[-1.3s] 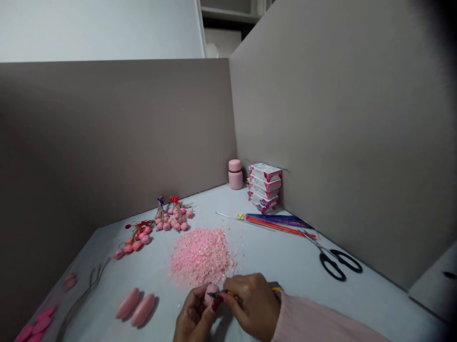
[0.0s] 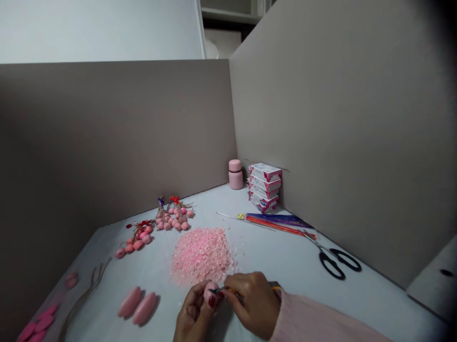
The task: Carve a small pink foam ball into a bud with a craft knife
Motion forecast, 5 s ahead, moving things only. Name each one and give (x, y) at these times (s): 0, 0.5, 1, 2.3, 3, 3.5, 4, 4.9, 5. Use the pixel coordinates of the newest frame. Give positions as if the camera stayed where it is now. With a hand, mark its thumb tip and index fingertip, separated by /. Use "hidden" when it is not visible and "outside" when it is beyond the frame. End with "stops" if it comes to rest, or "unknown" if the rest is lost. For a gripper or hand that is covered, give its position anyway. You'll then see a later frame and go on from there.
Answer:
yellow-handled craft knife: (239, 294) (239, 283) (238, 293) (240, 290) (237, 294) (238, 289) (238, 296) (241, 279) (240, 281)
right hand: (223, 289)/(230, 301) (227, 280)/(233, 294) (223, 291)/(231, 303) (226, 287)/(232, 296) (222, 296)/(229, 306) (226, 286)/(232, 299) (224, 292)/(231, 304) (228, 274)/(233, 288) (227, 278)/(232, 293)

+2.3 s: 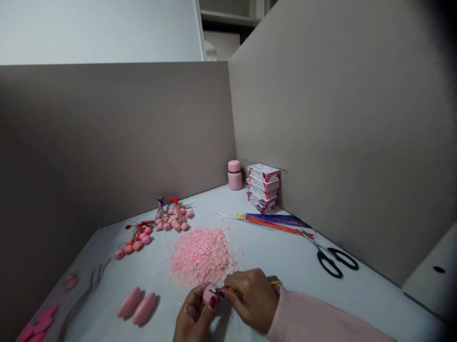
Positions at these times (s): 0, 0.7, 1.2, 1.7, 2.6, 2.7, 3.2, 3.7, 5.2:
small pink foam ball: (209, 293) (211, 291) (211, 293) (210, 292) (212, 290) (211, 291) (210, 291) hidden (217, 301)
yellow-handled craft knife: (239, 290) (237, 294) (238, 288) (237, 295) (240, 278) (239, 281) (237, 296) (242, 274) (244, 272)
right hand: (226, 286)/(231, 295) (222, 296)/(228, 305) (226, 285)/(232, 298) (223, 292)/(231, 304) (227, 273)/(232, 287) (226, 278)/(232, 292) (223, 293)/(231, 305) (229, 272)/(233, 285) (229, 271)/(233, 282)

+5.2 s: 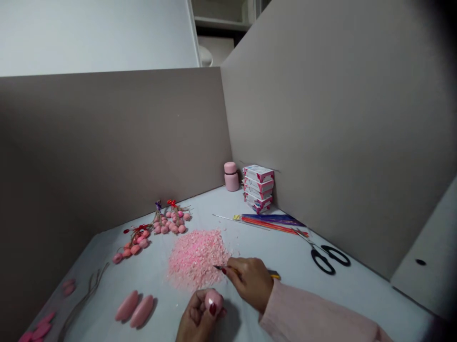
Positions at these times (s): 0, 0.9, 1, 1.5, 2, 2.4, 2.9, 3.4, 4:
small pink foam ball: (214, 300) (203, 289) (202, 291) (203, 294) hidden hidden hidden hidden hidden
yellow-handled craft knife: (240, 272) (240, 269) (238, 271) (243, 256) (243, 257) (243, 260) (242, 257) (241, 261) (243, 257)
left hand: (214, 298)/(214, 301) (206, 289)/(209, 286) (202, 289)/(208, 288) (199, 288)/(209, 298) (213, 304)/(219, 294) (223, 303)/(230, 303) (225, 305)/(232, 303) (228, 308)/(233, 303) (228, 309)/(233, 298)
right hand: (226, 271)/(230, 282) (228, 267)/(231, 276) (227, 269)/(230, 275) (236, 255)/(236, 259) (233, 257)/(235, 262) (233, 259)/(235, 263) (234, 254)/(235, 259) (231, 261)/(234, 265) (231, 259)/(236, 267)

